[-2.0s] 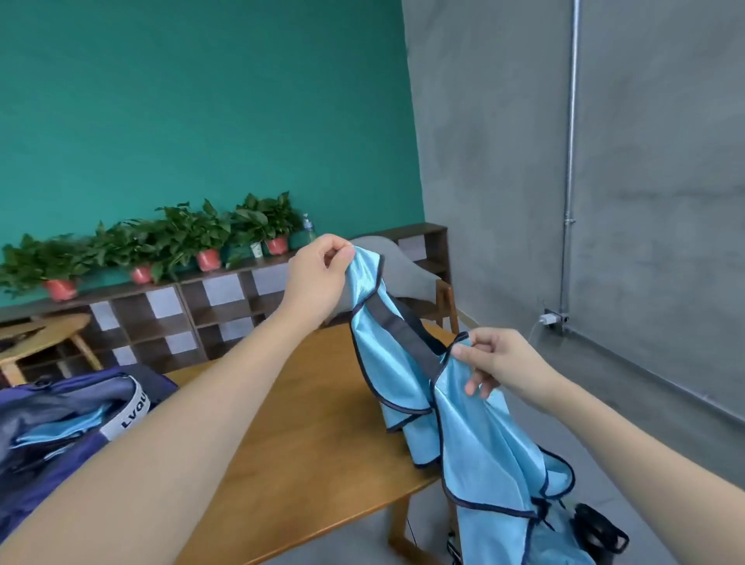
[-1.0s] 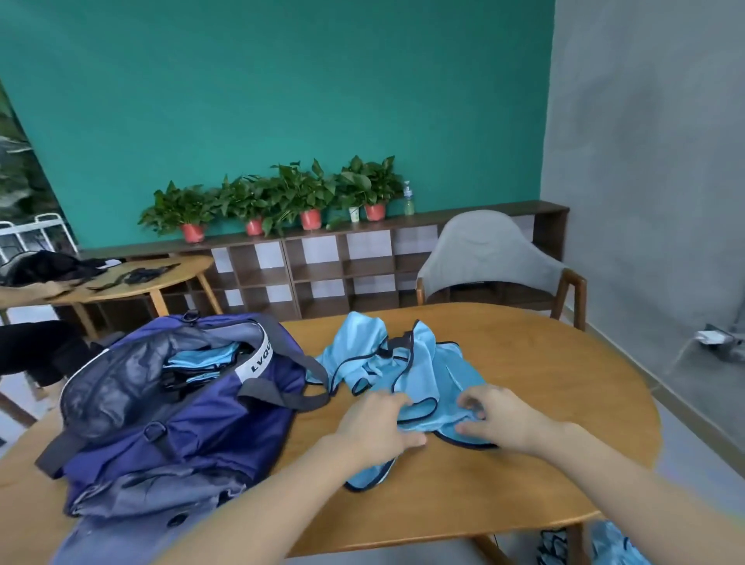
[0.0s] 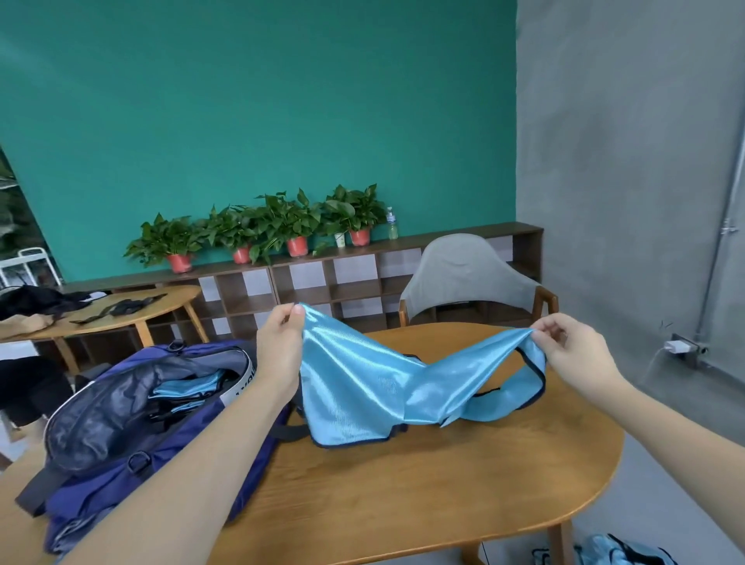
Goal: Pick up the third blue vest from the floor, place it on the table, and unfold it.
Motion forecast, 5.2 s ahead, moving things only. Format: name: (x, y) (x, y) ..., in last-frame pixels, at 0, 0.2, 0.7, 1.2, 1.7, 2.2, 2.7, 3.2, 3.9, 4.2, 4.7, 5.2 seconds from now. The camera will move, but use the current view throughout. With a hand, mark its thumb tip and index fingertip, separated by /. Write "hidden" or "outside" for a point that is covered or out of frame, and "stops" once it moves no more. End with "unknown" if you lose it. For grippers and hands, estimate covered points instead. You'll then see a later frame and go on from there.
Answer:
light blue vest with black trim: (407, 388) (413, 388) (424, 408) (429, 381) (441, 345) (428, 280) (423, 271) (431, 394) (429, 390) (428, 388) (429, 382) (416, 386)
left hand: (296, 307)/(305, 308) (302, 336)/(306, 317) (363, 356)/(380, 319) (400, 308)/(400, 307) (350, 240)/(347, 241) (325, 125)/(311, 124) (306, 160)/(293, 166) (357, 371)/(345, 382) (356, 414)/(358, 414) (386, 419)/(402, 402) (409, 400)/(393, 394) (329, 340)/(322, 347)
right hand: (535, 332)/(532, 336) (551, 333)/(541, 334) (364, 358)/(386, 352) (418, 302)/(420, 305) (511, 207)/(511, 209) (509, 118)/(509, 125) (474, 114)/(473, 120) (471, 362)/(476, 371) (446, 401)/(461, 405) (426, 437)/(436, 437) (416, 401)/(416, 401) (477, 359)/(479, 356)

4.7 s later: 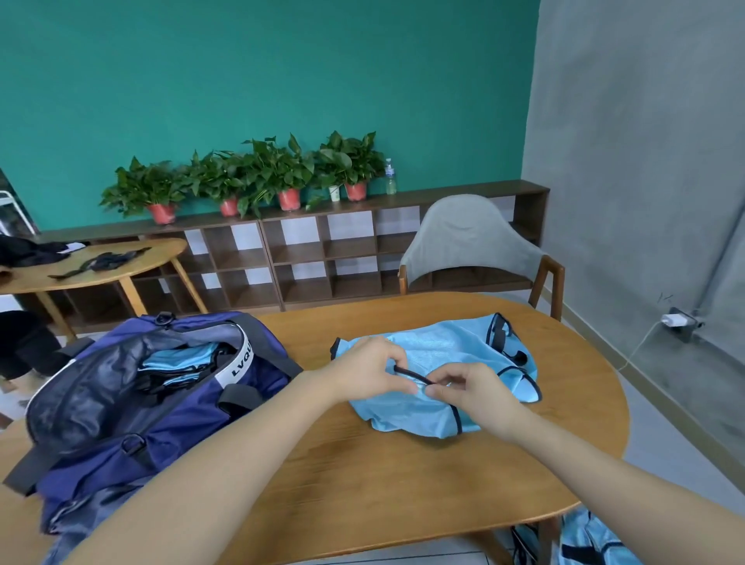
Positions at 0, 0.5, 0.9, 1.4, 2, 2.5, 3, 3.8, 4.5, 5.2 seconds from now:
light blue vest with black trim: (440, 370) (427, 374) (430, 386) (431, 415) (428, 410) (427, 410) (433, 409) (437, 443) (461, 413) (497, 298)
left hand: (419, 390)/(402, 381) (333, 323)/(325, 331) (325, 422)/(326, 421) (333, 459)/(342, 457) (392, 399)/(393, 387) (377, 371)/(380, 372) (336, 368)/(347, 367) outside/(340, 524) (285, 300)/(293, 296) outside
right hand: (426, 390)/(426, 390) (492, 347)/(495, 344) (522, 414)/(520, 404) (507, 446)/(511, 446) (416, 389)/(415, 387) (427, 389)/(429, 387) (500, 365)/(496, 365) (531, 528)/(530, 510) (606, 319)/(600, 316) outside

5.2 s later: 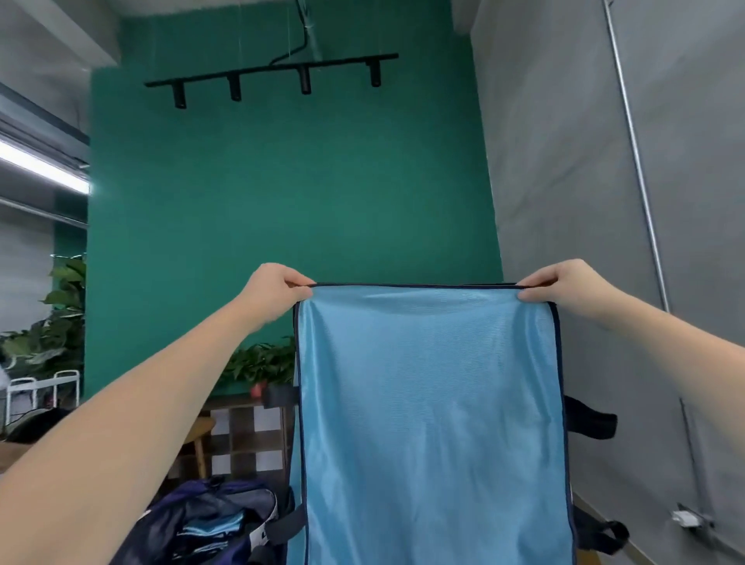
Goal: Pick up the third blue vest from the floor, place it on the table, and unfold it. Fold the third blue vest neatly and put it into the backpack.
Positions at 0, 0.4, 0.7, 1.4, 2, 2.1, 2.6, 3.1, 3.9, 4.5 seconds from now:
light blue vest with black trim: (433, 443) (433, 463) (419, 487) (416, 479) (401, 384) (408, 419) outside outside outside outside
left hand: (308, 291)/(313, 286) (308, 353)/(314, 346) (318, 387)/(331, 386) (350, 385)/(343, 392) (330, 355)/(329, 356) (331, 408)/(332, 409) outside (355, 506)/(354, 513) (453, 507)/(448, 498) (455, 501)/(464, 499)
right hand: (517, 299)/(517, 291) (495, 337)/(508, 327) (490, 390)/(492, 384) (457, 380)/(461, 383) (462, 349)/(465, 349) (470, 400)/(476, 400) outside (507, 506)/(512, 507) (482, 499)/(488, 500) (486, 498)/(482, 497)

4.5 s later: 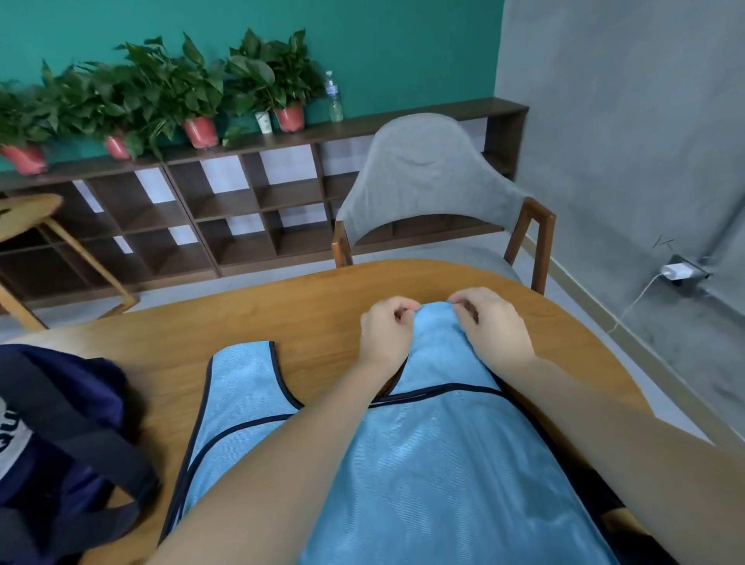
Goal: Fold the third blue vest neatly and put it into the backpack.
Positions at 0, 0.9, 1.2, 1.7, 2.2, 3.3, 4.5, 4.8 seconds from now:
light blue vest with black trim: (419, 466) (392, 498) (384, 498) (379, 503) (378, 514) (373, 431) (414, 473) (383, 465)
left hand: (405, 312)/(420, 309) (267, 436)/(275, 394) (229, 458)/(234, 417) (226, 453)/(218, 471) (207, 425)/(209, 433) (249, 376)/(244, 346) (318, 422)/(279, 393) (299, 376)/(273, 338)
right hand: (459, 306)/(450, 302) (443, 406)/(450, 373) (463, 408)/(467, 383) (468, 421)/(462, 400) (465, 380)/(467, 355) (418, 330)/(433, 301) (446, 439)/(451, 395) (428, 469)/(437, 409)

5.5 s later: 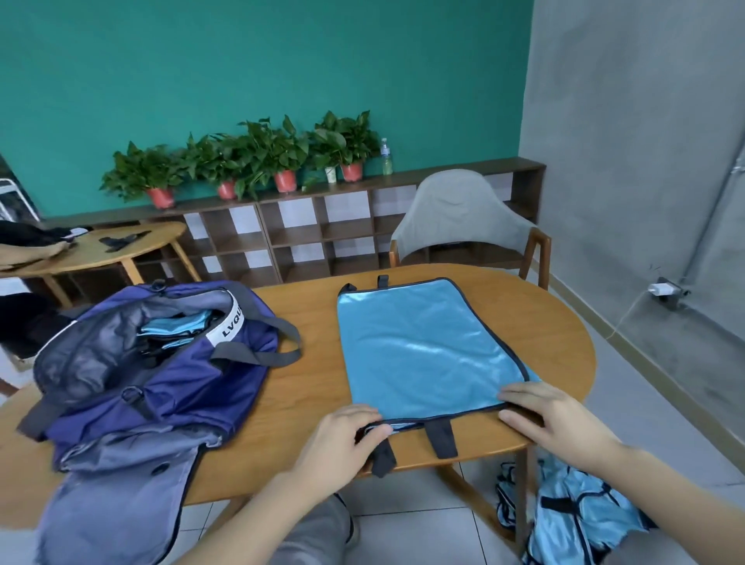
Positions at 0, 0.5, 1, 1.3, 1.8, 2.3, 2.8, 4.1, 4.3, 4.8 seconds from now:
light blue vest with black trim: (425, 354) (431, 387) (435, 396) (447, 416) (433, 387) (431, 387) (426, 382) stops
left hand: (391, 424)/(387, 428) (384, 484)/(374, 454) (373, 457)/(365, 461) (355, 413)/(356, 418) (358, 362)/(357, 368) (353, 346)/(357, 345) (347, 342)/(330, 336) (344, 336)/(347, 320) (350, 327)/(343, 302) (369, 349)/(362, 331)
right hand: (505, 412)/(496, 394) (517, 456)/(511, 430) (524, 452)/(522, 455) (517, 409)/(511, 409) (472, 357)/(474, 357) (463, 329)/(464, 329) (450, 331)/(455, 323) (390, 360)/(387, 339) (390, 361)/(385, 339) (406, 350)/(414, 353)

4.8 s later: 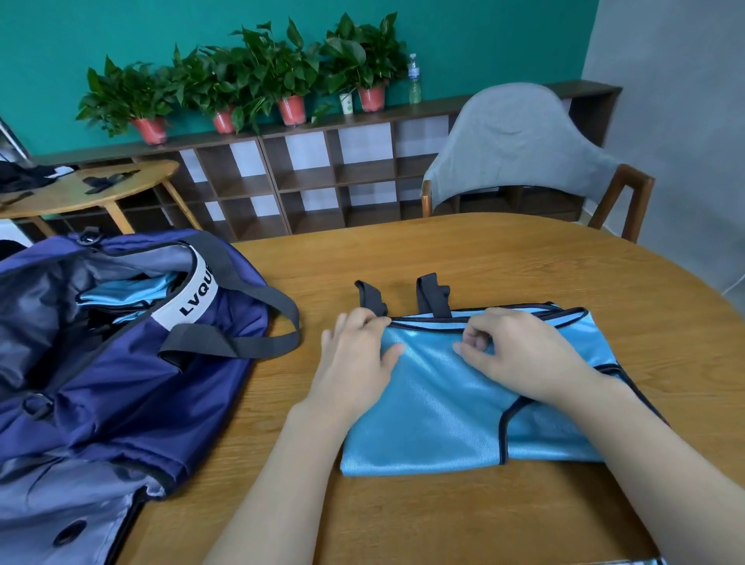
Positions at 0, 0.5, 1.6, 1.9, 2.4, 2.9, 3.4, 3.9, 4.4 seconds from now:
light blue vest with black trim: (483, 390) (477, 378) (469, 377) (489, 445) (513, 482) (508, 420) (485, 402) (475, 397) (463, 408)
left hand: (401, 338)/(388, 309) (506, 407)/(437, 346) (473, 485)/(474, 456) outside/(469, 524) (440, 536)/(455, 525) (400, 358)/(395, 336) (403, 352)/(399, 335) (410, 360)/(422, 364) (407, 434)/(412, 421)
right hand: (457, 344)/(470, 348) (467, 351)/(464, 316) (558, 466)/(539, 434) outside/(564, 517) outside/(620, 559) (571, 359)/(575, 357) (501, 337)/(520, 347) (503, 329)/(516, 305) (499, 410)/(492, 375)

